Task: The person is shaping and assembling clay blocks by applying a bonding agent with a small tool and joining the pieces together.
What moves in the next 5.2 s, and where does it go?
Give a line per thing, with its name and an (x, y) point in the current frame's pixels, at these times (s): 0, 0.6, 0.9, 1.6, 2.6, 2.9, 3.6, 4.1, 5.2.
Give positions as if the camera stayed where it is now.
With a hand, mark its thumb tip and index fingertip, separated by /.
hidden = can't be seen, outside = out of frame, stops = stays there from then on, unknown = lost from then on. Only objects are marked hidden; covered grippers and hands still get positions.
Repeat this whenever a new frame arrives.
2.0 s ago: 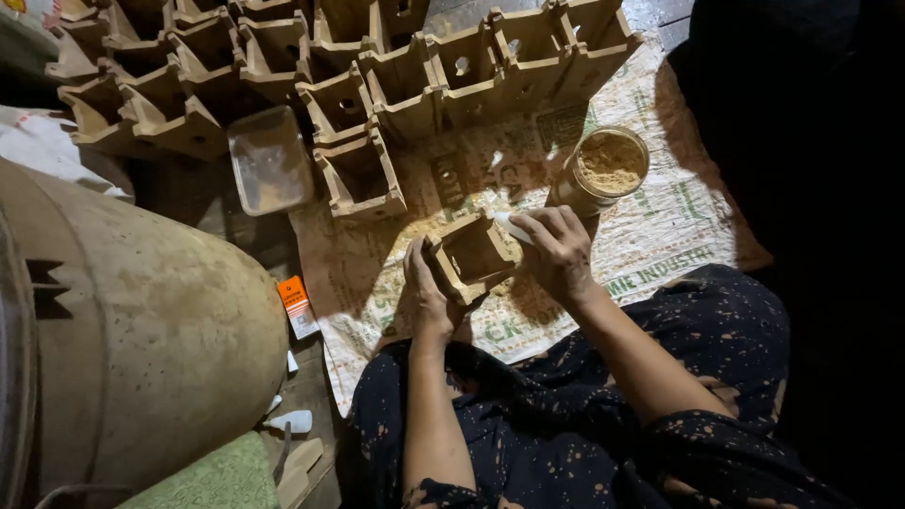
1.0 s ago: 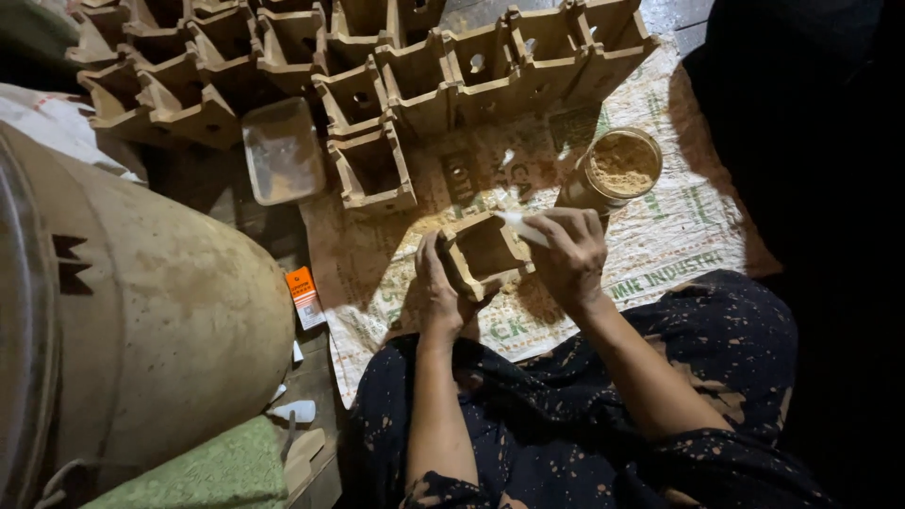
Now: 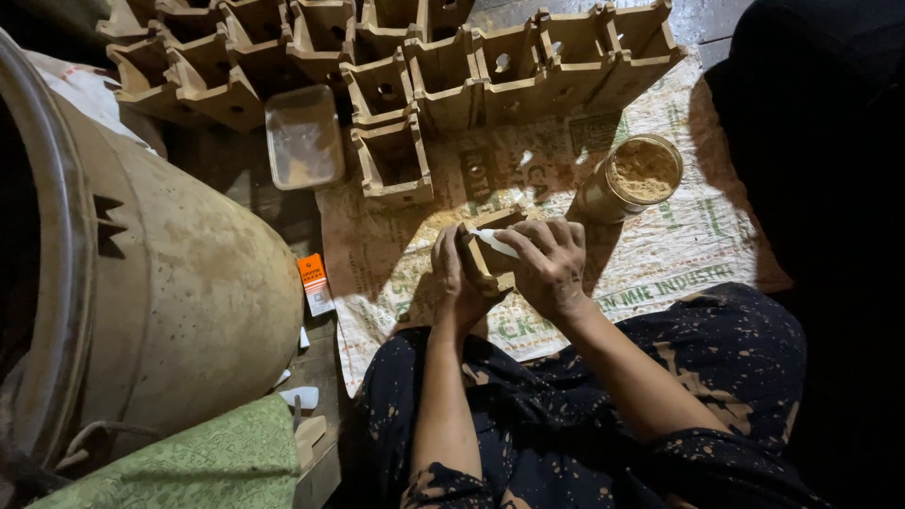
hollow wooden box with corner posts: (493, 253) (495, 251) (494, 247) (498, 249) (480, 250) (482, 233) (483, 144) (479, 147) (463, 145)
small white glue bottle: (499, 243) (517, 235) (545, 266) (528, 297) (614, 271) (608, 280) (601, 274) (598, 272) (593, 272)
left hand: (509, 290)/(463, 228) (508, 289)/(456, 226) (508, 282)/(447, 223) (511, 291)/(447, 225) (498, 296)/(425, 227) (516, 273)/(424, 222) (524, 142)/(442, 157) (480, 175)/(489, 145) (490, 249)/(492, 231)
right hand: (496, 246)/(500, 236) (515, 234)/(517, 228) (535, 272)/(542, 258) (523, 294)/(526, 288) (606, 276)/(613, 259) (601, 289)/(604, 270) (596, 277)/(596, 272) (593, 275)/(595, 275) (589, 281)/(595, 271)

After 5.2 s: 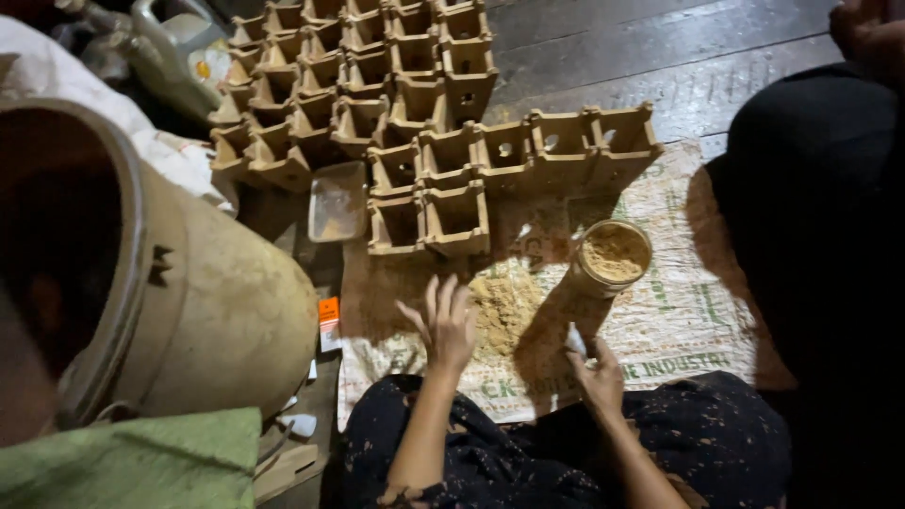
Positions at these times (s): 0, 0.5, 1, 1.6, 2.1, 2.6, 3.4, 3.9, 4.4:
small white glue bottle: (575, 344) (598, 347) (596, 336) stops
hollow wooden box with corner posts: (420, 107) (420, 107) (420, 107) (420, 107) (424, 102) (403, 67) (450, 358) (461, 352) (456, 343)
left hand: (471, 310)/(473, 294) (421, 335)/(422, 331) (385, 319)/(383, 314) (387, 317)/(385, 315) (364, 305)/(369, 303) (379, 313)/(380, 314) (444, 358)/(444, 343) (461, 388)/(436, 367) (435, 358)/(423, 354)
right hand: (570, 352)/(579, 343) (594, 348)/(595, 336) (592, 364)/(593, 338) (428, 132)/(426, 133) (424, 128)/(421, 125) (409, 94)/(400, 89) (447, 347)/(455, 353) (536, 359)/(536, 345) (590, 354)/(597, 331)

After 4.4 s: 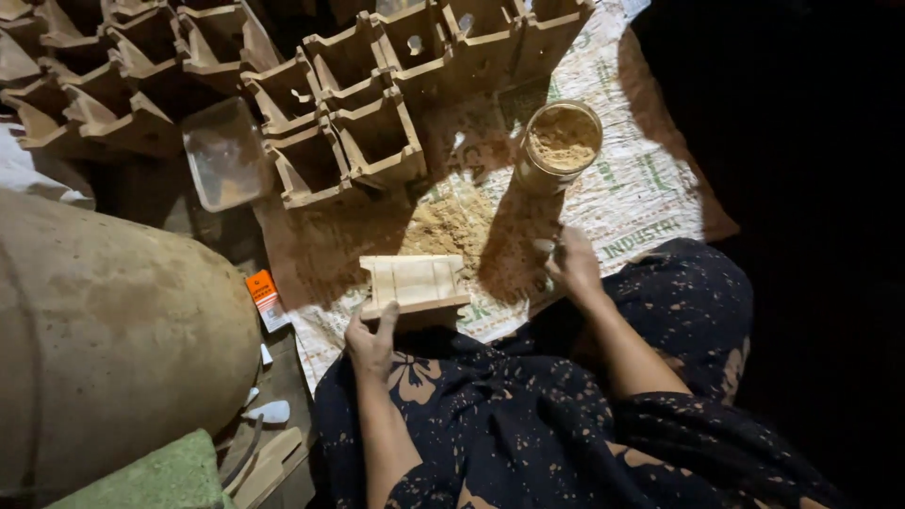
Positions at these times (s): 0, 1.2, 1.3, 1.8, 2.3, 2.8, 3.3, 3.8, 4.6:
hollow wooden box with corner posts: (413, 284) (359, 270) (361, 268) (414, 266) (424, 267) stops
left hand: (394, 306)/(380, 305) (358, 311)/(329, 304) (361, 305)/(331, 297) (407, 301)/(376, 290) (422, 305)/(396, 290) (429, 309)/(384, 286) (431, 311)/(388, 291) stops
right hand: (550, 256)/(552, 231) (472, 241)/(454, 231) (470, 237)/(465, 241) (499, 246)/(498, 240) (481, 260)/(480, 255) (474, 262)/(479, 257) (479, 268)/(485, 254) (479, 269)/(487, 251) (477, 271)/(488, 246)

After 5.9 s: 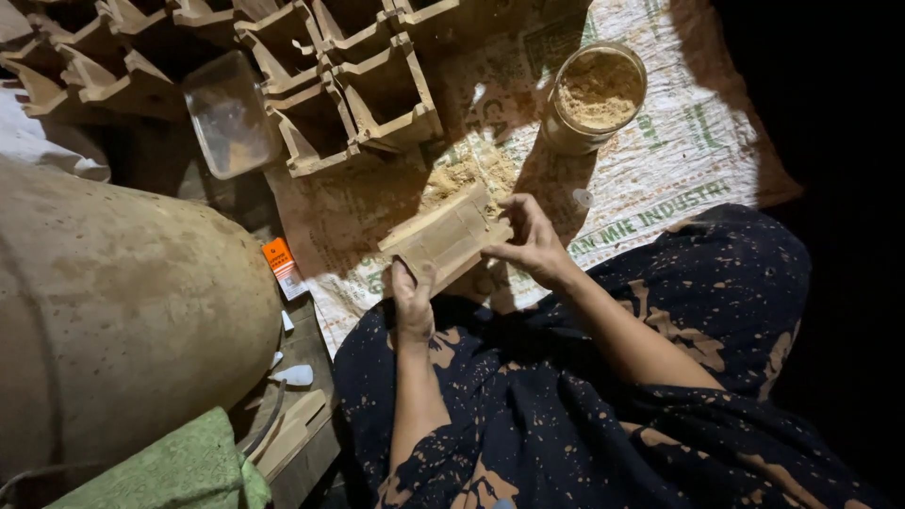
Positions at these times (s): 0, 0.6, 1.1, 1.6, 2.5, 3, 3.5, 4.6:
hollow wooden box with corner posts: (387, 96) (387, 96) (387, 96) (387, 96) (387, 96) (387, 96) (396, 106) (408, 129)
hollow wooden box with corner posts: (445, 240) (432, 235) (435, 235) (427, 235) (431, 231) (432, 235) (421, 242) (408, 257)
left hand: (430, 259)/(417, 245) (406, 275)/(403, 261) (418, 269)/(417, 266) (413, 267)/(414, 264) (416, 266)/(414, 259) (416, 266)/(416, 260) (405, 263)/(405, 255) (392, 274)/(392, 264)
right hand: (484, 251)/(505, 198) (518, 230)/(509, 227) (495, 225)/(499, 221) (463, 263)/(459, 242) (456, 264)/(457, 237) (450, 272)/(451, 261) (411, 139)/(409, 136) (444, 157)/(414, 144)

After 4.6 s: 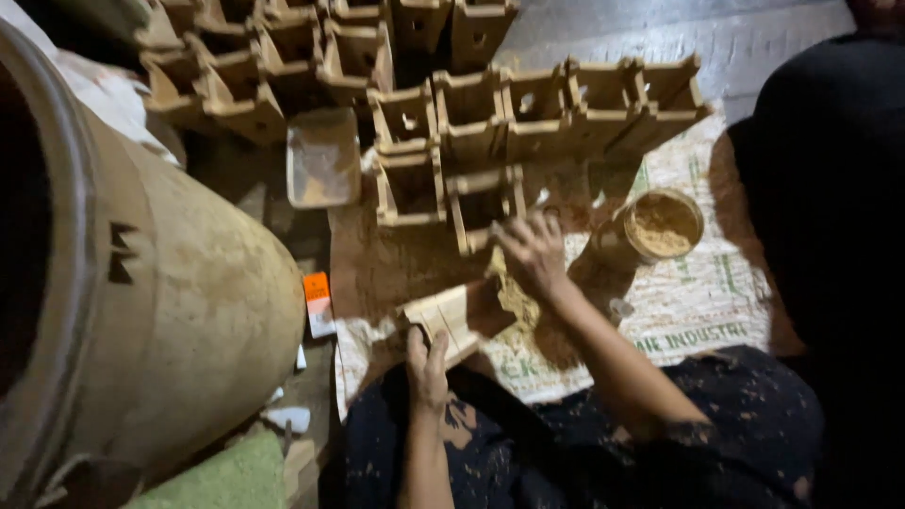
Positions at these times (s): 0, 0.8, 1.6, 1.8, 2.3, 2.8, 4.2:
hollow wooden box with corner posts: (488, 208) (479, 183) stops
hollow wooden box with corner posts: (458, 320) (473, 299) (467, 295) (467, 293) (483, 294) stops
left hand: (440, 333)/(439, 323) (446, 322)/(452, 320) (447, 311)/(452, 308) (441, 314)/(444, 301) (444, 319)/(451, 312) (456, 314)/(467, 309) (442, 307)/(443, 285)
right hand: (512, 239)/(492, 222) (496, 343)/(499, 318) (554, 321)/(563, 311) (546, 338)/(538, 303) (579, 308)/(579, 314) (501, 314)/(509, 307) (491, 354)/(494, 330)

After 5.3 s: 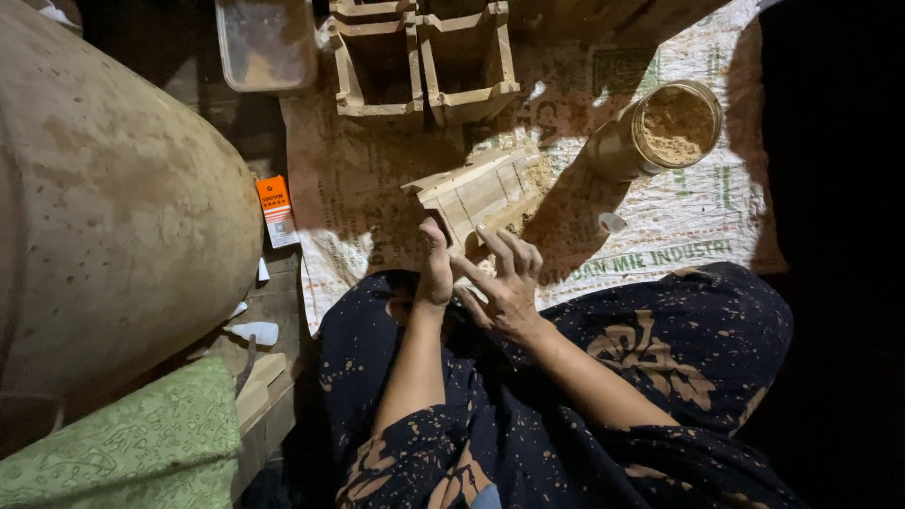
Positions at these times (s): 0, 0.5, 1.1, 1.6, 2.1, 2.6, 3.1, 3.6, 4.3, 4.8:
left hand: (424, 223)/(442, 199) (409, 221)/(422, 194) (408, 222)/(413, 207) (417, 231)/(425, 209) (417, 231)/(428, 206) (420, 224)/(427, 197) (408, 223)/(415, 195) (412, 232)/(417, 208) (413, 218)/(424, 193) (407, 221)/(424, 186)
right hand: (452, 288)/(453, 259) (524, 233)/(527, 221) (546, 221)/(549, 220) (545, 230)/(560, 210) (538, 222)/(550, 206) (542, 225)/(559, 205) (502, 251)/(503, 236) (476, 267)/(475, 240) (453, 281)/(453, 251) (546, 224)/(546, 215)

